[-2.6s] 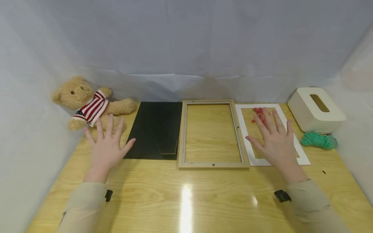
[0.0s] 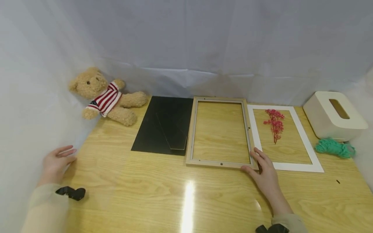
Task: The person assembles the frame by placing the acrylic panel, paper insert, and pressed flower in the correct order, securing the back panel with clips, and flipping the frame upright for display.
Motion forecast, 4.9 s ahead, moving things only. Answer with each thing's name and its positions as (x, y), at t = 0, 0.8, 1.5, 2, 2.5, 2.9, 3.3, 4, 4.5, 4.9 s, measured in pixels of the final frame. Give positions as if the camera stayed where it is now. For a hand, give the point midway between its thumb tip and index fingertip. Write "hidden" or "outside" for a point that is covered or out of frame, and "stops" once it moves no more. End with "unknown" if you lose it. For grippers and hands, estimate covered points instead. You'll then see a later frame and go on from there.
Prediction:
clear acrylic panel: (93, 162) (95, 163) (104, 155) (134, 136) (163, 127) (191, 125) (207, 119) (217, 123) (220, 126) (221, 127)
left hand: (76, 149) (70, 153) (72, 149) (102, 136) (135, 125) (159, 115) (175, 109) (186, 112) (190, 113) (189, 112)

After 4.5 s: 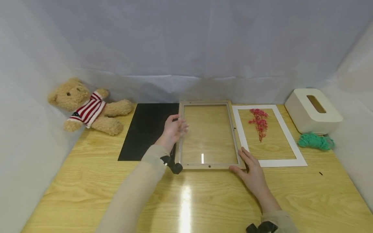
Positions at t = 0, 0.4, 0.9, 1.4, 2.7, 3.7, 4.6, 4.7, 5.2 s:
left hand: (177, 118) (176, 117) (178, 118) (178, 120) (174, 130) (175, 153) (176, 157) stops

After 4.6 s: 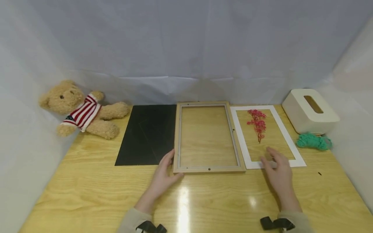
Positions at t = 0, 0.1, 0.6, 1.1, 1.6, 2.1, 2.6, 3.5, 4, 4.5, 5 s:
white paper mat insert: (264, 135) (264, 135) (263, 135) (264, 135) (264, 135) (264, 134) (267, 123) (232, 130) (226, 131) (219, 132) (209, 132)
right hand: (256, 152) (272, 151) (289, 156) (288, 156) (288, 156) (290, 151) (294, 149) (257, 149) (249, 150) (239, 151) (229, 152)

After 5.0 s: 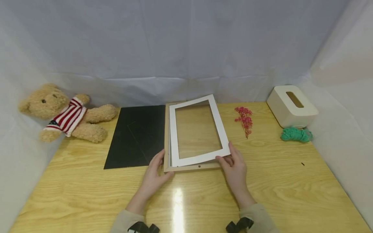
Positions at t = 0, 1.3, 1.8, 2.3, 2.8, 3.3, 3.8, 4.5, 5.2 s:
pink pressed flower: (245, 120) (245, 120) (245, 120) (245, 120) (245, 119) (243, 119) (244, 118) (241, 114) (204, 120)
right hand: (218, 149) (215, 152) (219, 148) (242, 126) (238, 121) (239, 123) (241, 123) (237, 121) (203, 127)

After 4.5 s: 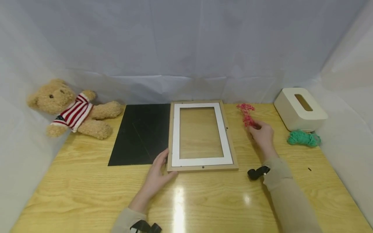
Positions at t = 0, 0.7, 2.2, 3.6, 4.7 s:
pink pressed flower: (247, 116) (209, 120) (198, 127) stops
left hand: (169, 158) (169, 158) (169, 158) (169, 157) (111, 141)
right hand: (243, 123) (208, 127) (200, 131) (223, 154) (223, 153)

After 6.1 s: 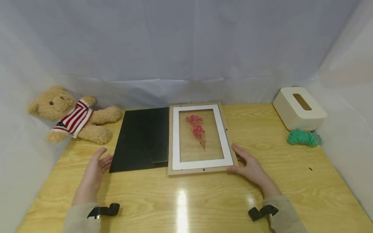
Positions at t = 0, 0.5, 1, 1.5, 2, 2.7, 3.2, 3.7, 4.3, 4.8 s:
black back panel with stand: (143, 139) (140, 138) (141, 136) (140, 135) (139, 138) (165, 133) (197, 134) (202, 133) stops
left hand: (103, 147) (109, 145) (112, 144) (110, 144) (107, 146) (129, 145) (163, 144) (171, 143) (174, 147) (173, 146)

